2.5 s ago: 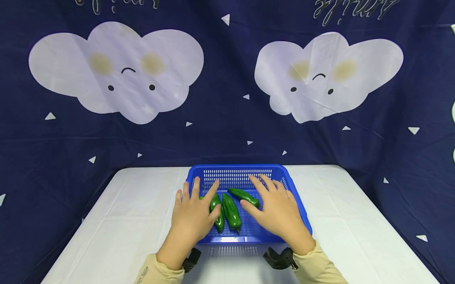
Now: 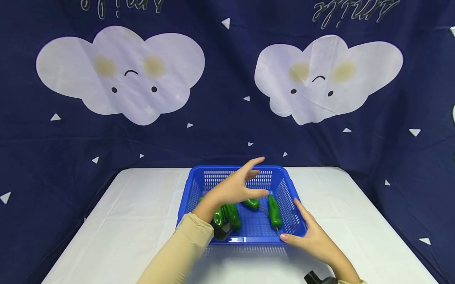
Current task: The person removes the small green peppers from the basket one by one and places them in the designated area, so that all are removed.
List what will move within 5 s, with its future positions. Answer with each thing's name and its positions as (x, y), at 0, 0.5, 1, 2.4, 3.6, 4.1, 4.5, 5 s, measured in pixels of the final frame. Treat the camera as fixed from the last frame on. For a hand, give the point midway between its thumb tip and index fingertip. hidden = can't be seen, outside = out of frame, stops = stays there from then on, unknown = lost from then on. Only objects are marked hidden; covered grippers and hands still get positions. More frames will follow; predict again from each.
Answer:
small green pepper: (274, 212) (274, 212) (274, 212) (275, 211) (277, 211) (277, 211) (276, 208) (277, 203)
left hand: (268, 175) (279, 192) (278, 199) (281, 209) (281, 211) (281, 212) (282, 207) (281, 202)

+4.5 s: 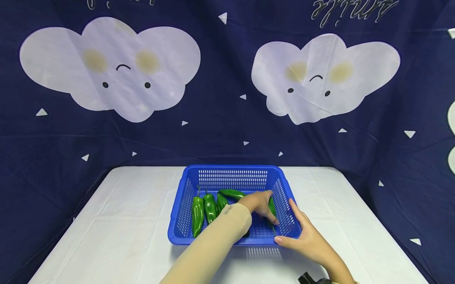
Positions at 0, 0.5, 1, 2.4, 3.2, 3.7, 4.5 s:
small green pepper: (272, 208) (272, 204) (273, 203) (272, 199) (266, 191) (247, 178) (178, 176)
left hand: (277, 208) (276, 203) (280, 199) (280, 198) (275, 190) (257, 175) (186, 170)

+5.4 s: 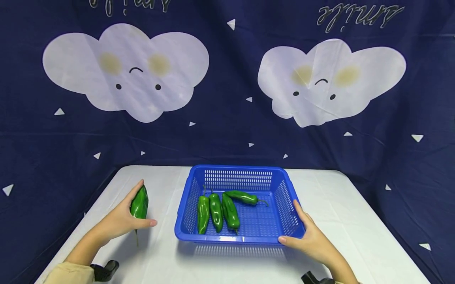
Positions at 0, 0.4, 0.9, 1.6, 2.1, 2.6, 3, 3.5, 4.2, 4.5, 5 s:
small green pepper: (139, 205) (138, 217) (142, 223) (145, 221) (153, 223) stops
left hand: (148, 200) (148, 212) (151, 221) (151, 221) (151, 218) (170, 177) (216, 169) (241, 164) (239, 195) (242, 200) (247, 206)

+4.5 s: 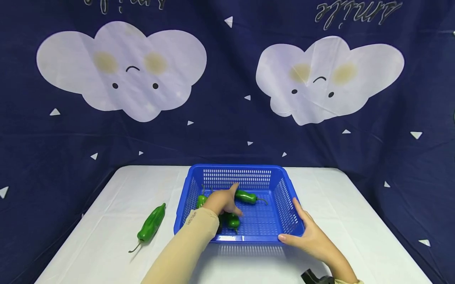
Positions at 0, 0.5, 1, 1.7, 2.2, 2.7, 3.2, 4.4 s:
small green pepper: (232, 217) (235, 218) (240, 216) stops
left hand: (241, 199) (247, 205) (250, 205) (251, 205) (254, 211) (253, 215) stops

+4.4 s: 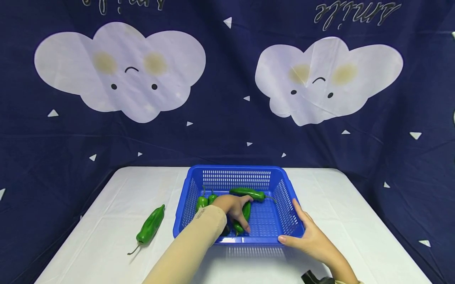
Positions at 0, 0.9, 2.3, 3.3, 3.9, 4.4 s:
small green pepper: (243, 218) (249, 207) (169, 190) (125, 226) (132, 233) (131, 233)
left hand: (252, 216) (259, 204) (176, 183) (132, 220) (138, 226) (137, 207)

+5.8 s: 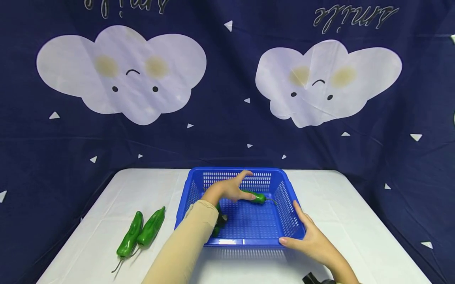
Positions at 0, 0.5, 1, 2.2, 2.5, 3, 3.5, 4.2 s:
small green pepper: (252, 196) (252, 196) (252, 195) (250, 209) (250, 209) (249, 207) (250, 208) (252, 212)
left hand: (255, 186) (256, 197) (254, 200) (257, 213) (256, 214) (255, 207) (255, 208) (259, 210)

